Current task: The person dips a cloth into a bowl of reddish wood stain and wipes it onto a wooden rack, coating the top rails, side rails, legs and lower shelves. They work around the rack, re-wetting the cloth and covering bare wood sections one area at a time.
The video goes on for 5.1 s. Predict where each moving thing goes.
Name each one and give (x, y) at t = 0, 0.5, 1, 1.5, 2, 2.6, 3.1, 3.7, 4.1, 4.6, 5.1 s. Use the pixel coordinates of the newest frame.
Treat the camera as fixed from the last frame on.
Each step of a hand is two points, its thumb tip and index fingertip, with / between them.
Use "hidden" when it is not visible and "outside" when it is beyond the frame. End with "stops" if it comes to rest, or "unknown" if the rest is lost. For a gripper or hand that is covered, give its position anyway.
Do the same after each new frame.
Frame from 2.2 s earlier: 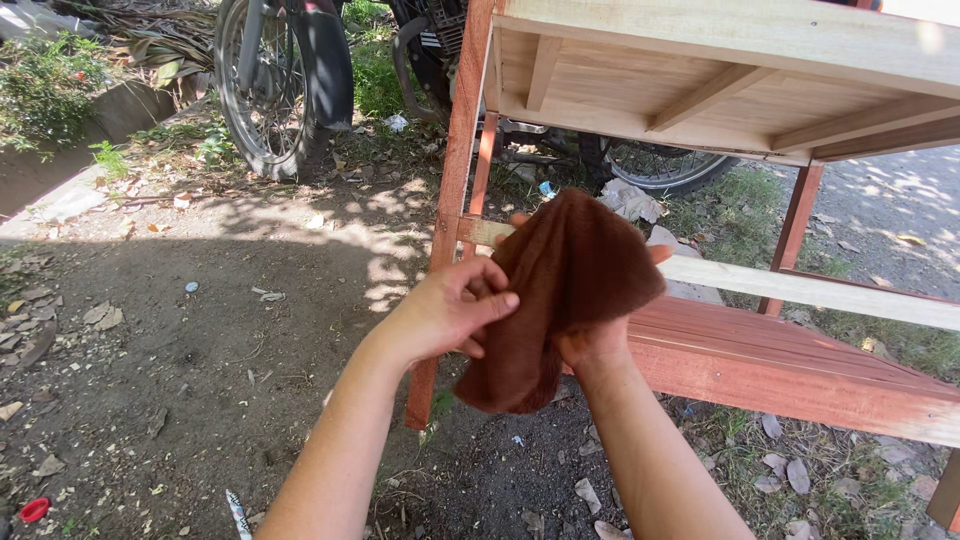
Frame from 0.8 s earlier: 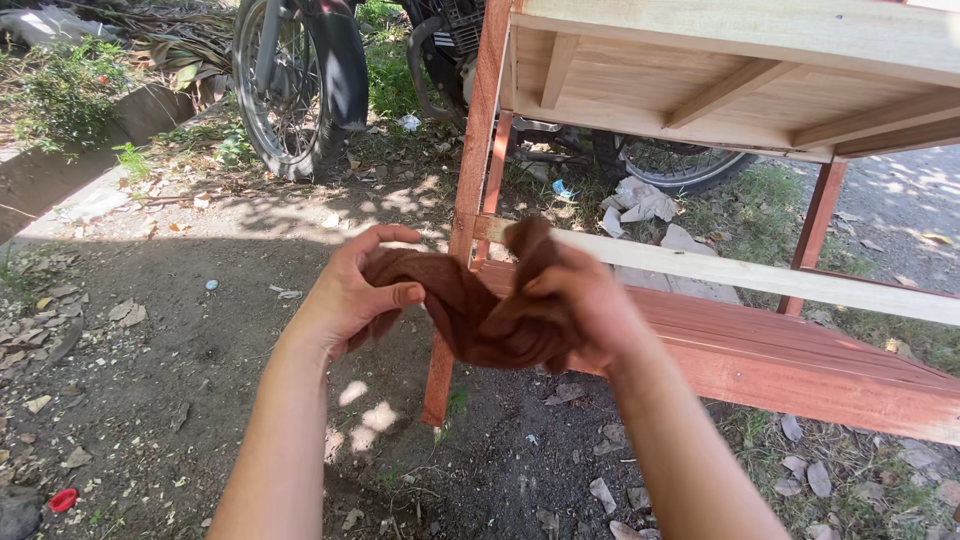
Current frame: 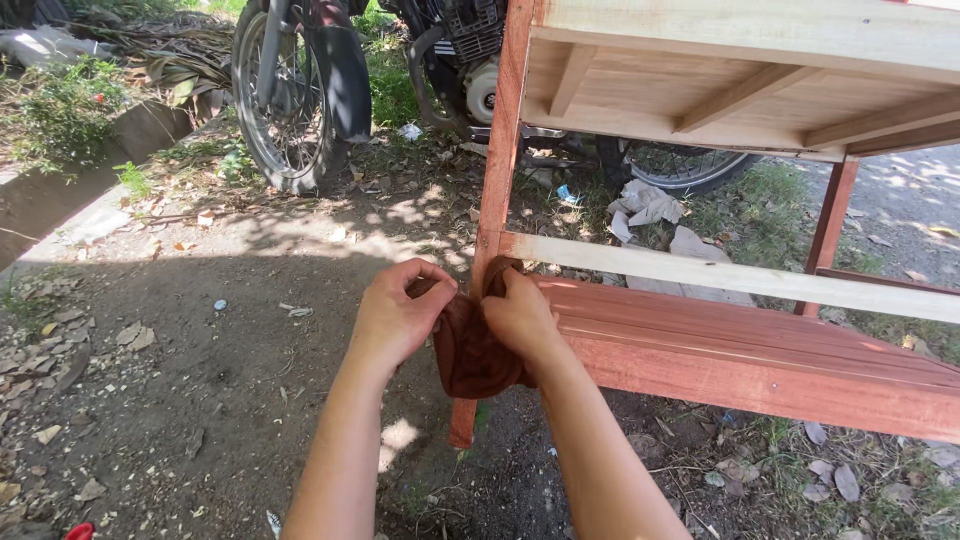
brown stain-soaked cloth: (473, 337) (473, 340) (481, 359) (477, 354) (521, 374) (498, 377) (499, 385) (486, 356) (459, 435) (465, 339) (525, 300)
left hand: (448, 286)/(447, 286) (461, 286)/(459, 290) (466, 292)/(466, 293) (455, 293)/(457, 293) (477, 339)/(474, 340) (478, 334)/(473, 337) (481, 365)/(464, 353) (462, 365)/(455, 349) (453, 383)/(452, 365) (452, 304)/(448, 287) (510, 274)/(501, 262)
right hand: (485, 303)/(496, 282) (491, 312)/(503, 288) (511, 346)/(510, 332) (508, 347)/(509, 328) (549, 345)/(537, 325) (528, 357)/(508, 351) (526, 348)/(508, 338) (499, 292)/(507, 283) (493, 418)/(493, 408) (492, 302)/(496, 285) (570, 292)/(567, 283)

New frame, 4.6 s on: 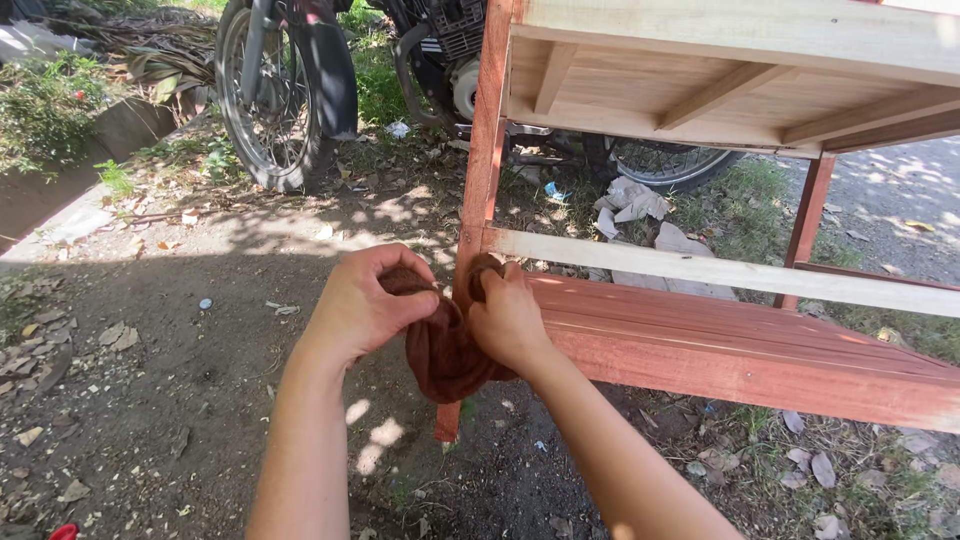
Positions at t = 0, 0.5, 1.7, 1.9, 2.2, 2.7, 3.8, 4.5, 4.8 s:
brown stain-soaked cloth: (447, 337) (506, 299) (772, 295) (587, 272) (573, 259) (713, 281) (531, 248) (551, 256) (784, 292)
left hand: (433, 303)/(429, 286) (489, 273)/(480, 261) (447, 254)/(451, 246) (435, 256)/(437, 251) (453, 252)/(447, 238) (441, 265)/(432, 245) (426, 256)/(430, 242) (471, 250)/(474, 241) (555, 291)/(562, 284)
right hand: (474, 300)/(479, 284) (551, 291)/(549, 282) (699, 304)/(765, 281) (521, 295)/(550, 261) (552, 289)/(565, 257) (661, 296)/(697, 277) (492, 281)/(475, 258) (485, 280)/(477, 240) (763, 298)/(780, 280)

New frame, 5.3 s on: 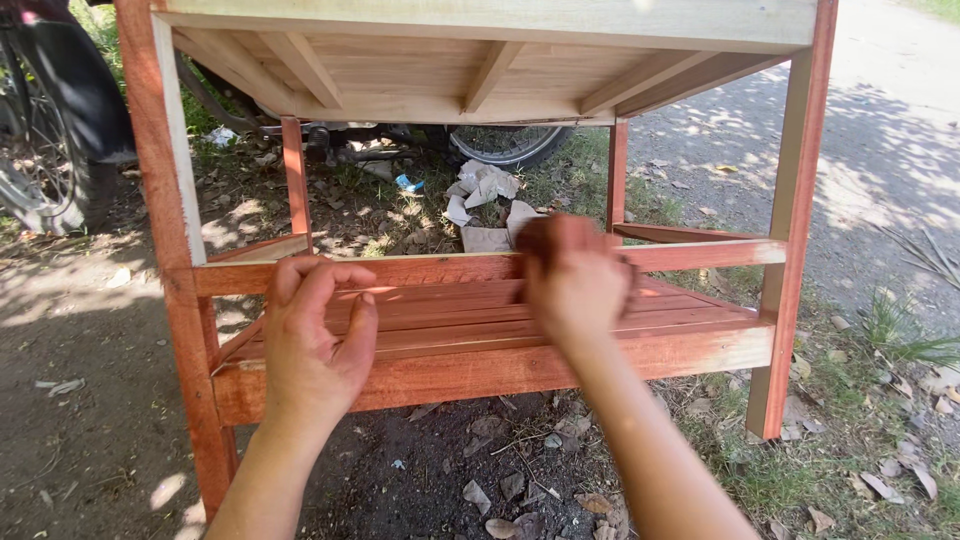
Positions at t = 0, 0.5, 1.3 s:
brown stain-soaked cloth: (567, 255) (618, 255) (548, 254)
left hand: (363, 301)/(363, 290) (305, 304)/(302, 292) (378, 313)/(375, 300)
right hand: (532, 247)/(556, 226) (602, 235)/(624, 218) (526, 225)/(541, 208)

